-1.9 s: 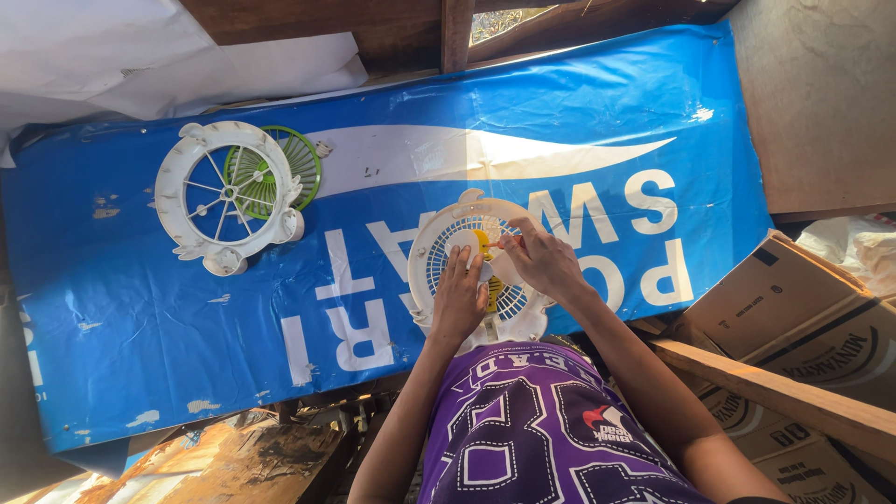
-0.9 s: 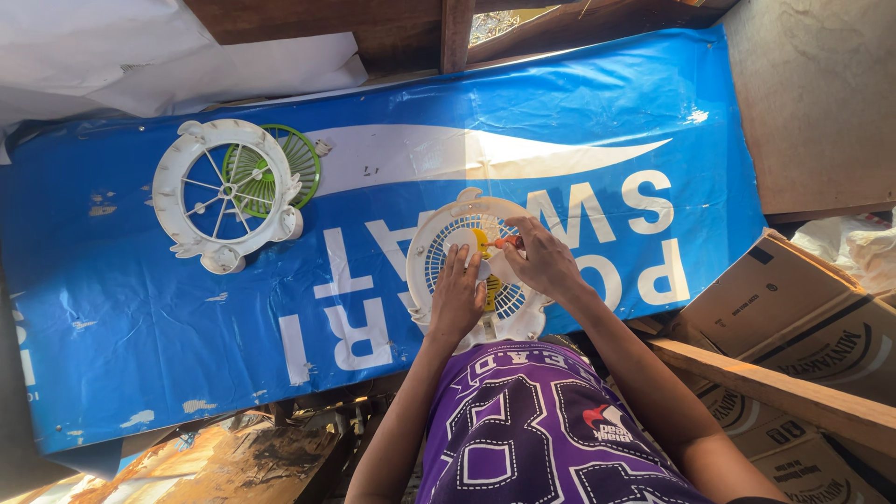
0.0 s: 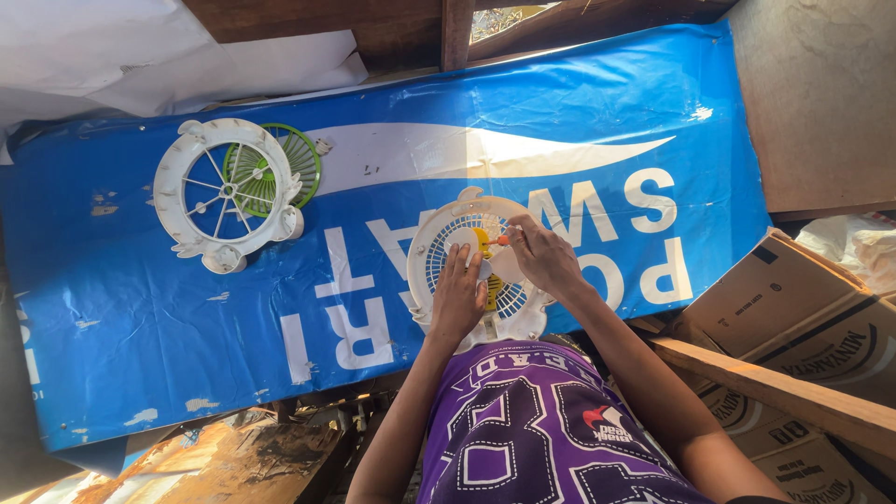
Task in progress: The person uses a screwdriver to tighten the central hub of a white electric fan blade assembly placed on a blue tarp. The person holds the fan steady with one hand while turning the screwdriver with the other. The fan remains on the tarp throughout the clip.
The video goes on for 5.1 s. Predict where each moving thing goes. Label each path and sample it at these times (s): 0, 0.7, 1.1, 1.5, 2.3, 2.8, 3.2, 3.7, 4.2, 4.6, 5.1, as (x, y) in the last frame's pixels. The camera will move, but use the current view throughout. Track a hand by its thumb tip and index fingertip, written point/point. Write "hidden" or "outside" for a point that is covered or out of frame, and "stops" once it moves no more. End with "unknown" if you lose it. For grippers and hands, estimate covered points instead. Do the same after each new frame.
left hand: (483, 284)/(477, 252) (482, 283)/(477, 251) (483, 284)/(477, 252) (483, 283)/(478, 251) (482, 284)/(477, 252) (482, 284)/(477, 252) (483, 284)/(477, 252) (481, 284)/(477, 252) (482, 284)/(477, 252) (486, 277)/(480, 244) (520, 252)/(524, 235)
right hand: (511, 234)/(514, 223) (509, 234)/(512, 223) (511, 236)/(512, 224) (509, 238)/(509, 220) (510, 237)/(513, 218) (510, 235)/(513, 227) (511, 240)/(513, 227) (510, 237)/(513, 220) (510, 235)/(513, 224) (498, 248)/(505, 230) (509, 260)/(514, 231)

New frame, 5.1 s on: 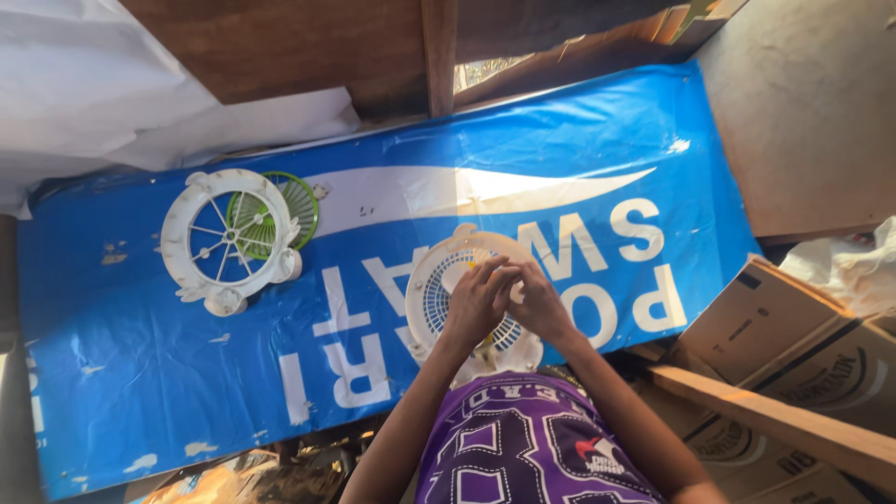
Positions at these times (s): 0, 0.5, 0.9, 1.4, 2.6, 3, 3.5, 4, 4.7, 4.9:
orange-handled screwdriver: (485, 270) (473, 264) (460, 260) (464, 267) (472, 271) stops
left hand: (510, 285)/(513, 269) (486, 271)/(490, 247) (469, 265)/(469, 242) (465, 263)/(461, 243) (475, 272)/(473, 252) (475, 272)/(475, 253) (475, 275)/(473, 257) (475, 273)/(473, 254) (476, 272)/(471, 255) (482, 269)/(463, 249)
right hand: (501, 293)/(505, 264) (518, 296)/(521, 265) (520, 304)/(515, 272) (522, 309)/(515, 279) (526, 311)/(518, 283) (527, 311)/(519, 283) (527, 310)/(519, 283) (527, 310)/(520, 283) (526, 308)/(518, 283) (523, 296)/(520, 274)

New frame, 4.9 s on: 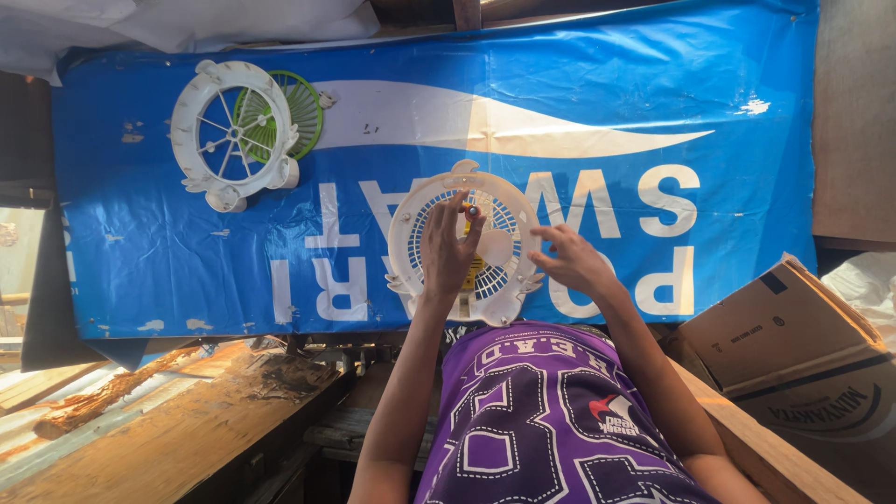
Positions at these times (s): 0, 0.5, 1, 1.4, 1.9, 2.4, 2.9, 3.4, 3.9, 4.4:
orange-handled screwdriver: (472, 214) (479, 212) (489, 218) (482, 219) (486, 225) stops
left hand: (483, 217)/(467, 190) (495, 239)/(475, 203) (484, 265)/(462, 228) (476, 267)/(463, 227) (469, 271)/(466, 229) stops
right hand: (526, 253)/(531, 229) (480, 218)/(484, 209) (492, 215)/(493, 198) (485, 216)/(491, 208) (485, 225)/(495, 204) (487, 222)/(496, 218) (491, 224)/(503, 211) (493, 223)/(505, 209) (500, 222)/(508, 220) (493, 221)/(504, 210)

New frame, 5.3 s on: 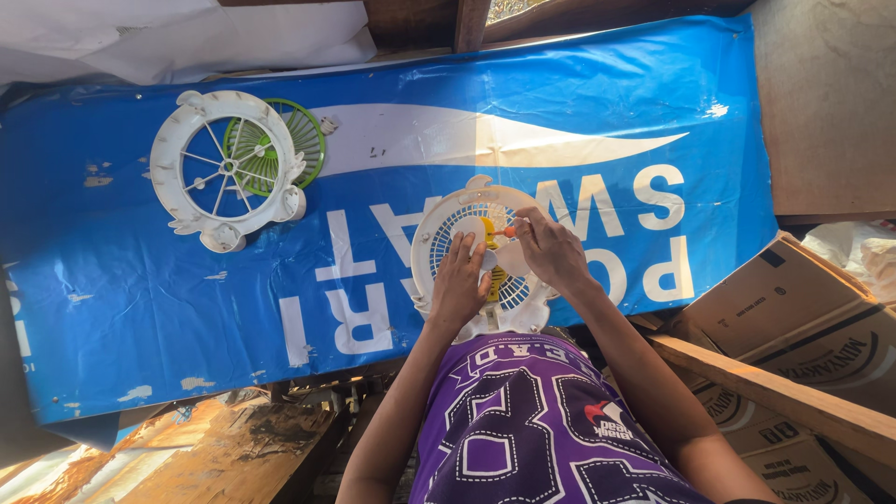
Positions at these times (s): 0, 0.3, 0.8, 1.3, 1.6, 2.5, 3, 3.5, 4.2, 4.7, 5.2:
white fan grille with blade and yellow motor: (484, 258) (484, 258) (485, 259) (484, 258) (484, 258) (484, 259) (485, 256) (489, 257) (510, 263) (470, 268) (465, 259)
orange-handled screwdriver: (511, 231) (511, 230) (512, 231) (511, 231) (513, 230) (512, 231) (516, 230) (582, 216) (597, 224) (613, 201) (613, 201)
left hand: (487, 275)/(481, 243) (487, 275)/(481, 243) (487, 275)/(480, 243) (488, 275)/(481, 243) (488, 276)/(481, 243) (488, 275)/(481, 242) (489, 274)/(483, 242) (488, 277)/(482, 244) (517, 261)/(505, 224) (422, 234)/(426, 224) (423, 228)/(451, 219)
right hand: (518, 226)/(521, 214) (518, 225)/(520, 217) (517, 232)/(518, 210) (520, 226)/(522, 218) (518, 230)/(521, 210) (519, 226)/(523, 215) (527, 225)/(525, 218) (606, 226)/(595, 214) (585, 239)/(596, 230) (506, 256)/(508, 242) (436, 311)/(441, 289)

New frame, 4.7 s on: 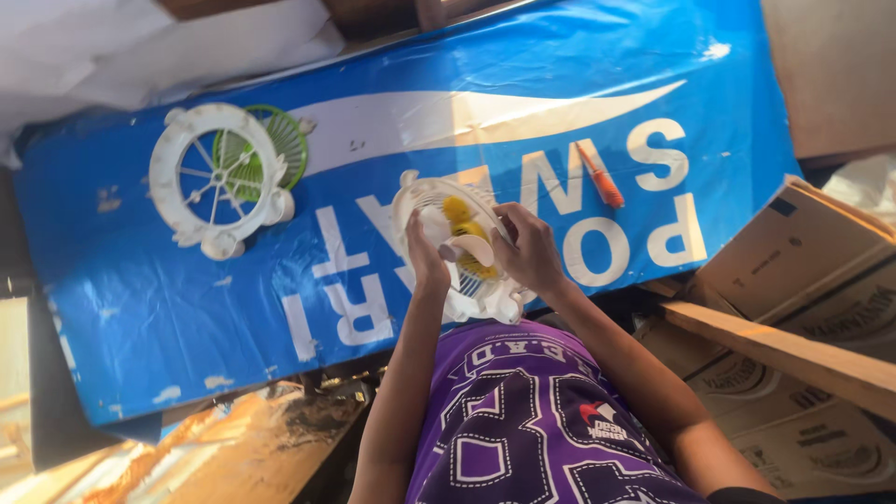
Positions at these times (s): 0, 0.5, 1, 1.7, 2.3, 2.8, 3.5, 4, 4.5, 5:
white fan grille with blade and yellow motor: (459, 245) (455, 238) (460, 256) (494, 226) (509, 219) stops
left hand: (414, 215)/(420, 203) (414, 209)/(441, 196) (417, 267)/(433, 251) (420, 243)/(444, 224) (428, 232)/(483, 208) (488, 294)/(491, 226) (418, 268)/(406, 232) (448, 264)/(439, 244) (425, 251)/(422, 239) (385, 253)/(386, 240)
right hand: (494, 228)/(495, 214) (421, 293)/(421, 272) (411, 309)/(399, 288) (545, 208)/(542, 190) (571, 203)/(574, 184) (548, 201)/(482, 183) (577, 158)/(452, 149) (471, 207)/(421, 216) (428, 213)/(400, 224) (385, 157)/(372, 156)

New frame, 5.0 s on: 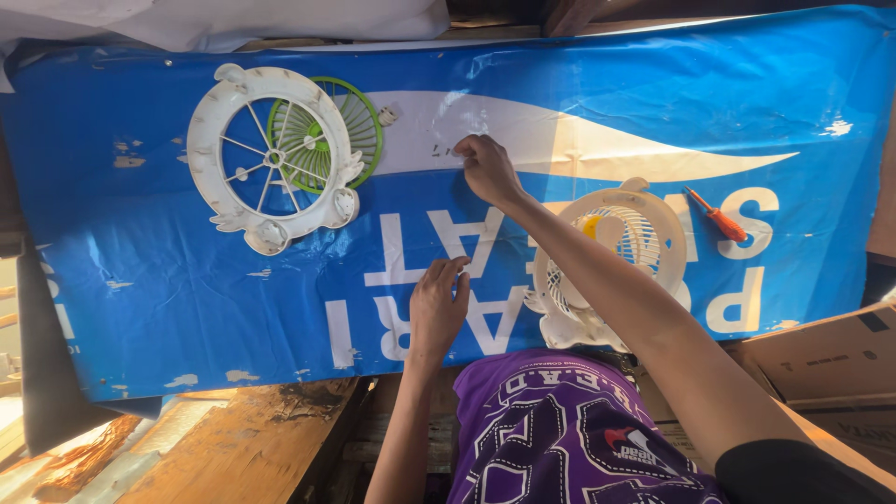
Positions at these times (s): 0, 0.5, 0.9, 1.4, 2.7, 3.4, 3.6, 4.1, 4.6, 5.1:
white fan grille with blade and yellow motor: (613, 263) (613, 263) (613, 263) (613, 263) (616, 277) (591, 301) (588, 290) (590, 284) (594, 283) (580, 287)
orange-handled screwdriver: (718, 217) (718, 217) (718, 217) (718, 217) (718, 217) (718, 229) (727, 223) (735, 219) (737, 221) (704, 286)
left hand: (464, 275)/(466, 260) (467, 278)/(470, 263) (505, 279)/(509, 260) (479, 183)/(479, 167) (546, 245)/(532, 209) (575, 310)/(559, 265) (578, 319)/(593, 289) (573, 318)/(589, 309) (570, 316)/(590, 291) (560, 295)/(568, 269)
right hand: (473, 158)/(458, 152) (484, 164)/(467, 149) (656, 261)/(649, 244) (659, 313)/(653, 299) (661, 294)/(669, 281) (701, 259)/(736, 236) (703, 255)/(735, 231) (707, 241)/(732, 236) (708, 241)/(729, 239) (696, 303)/(692, 295)

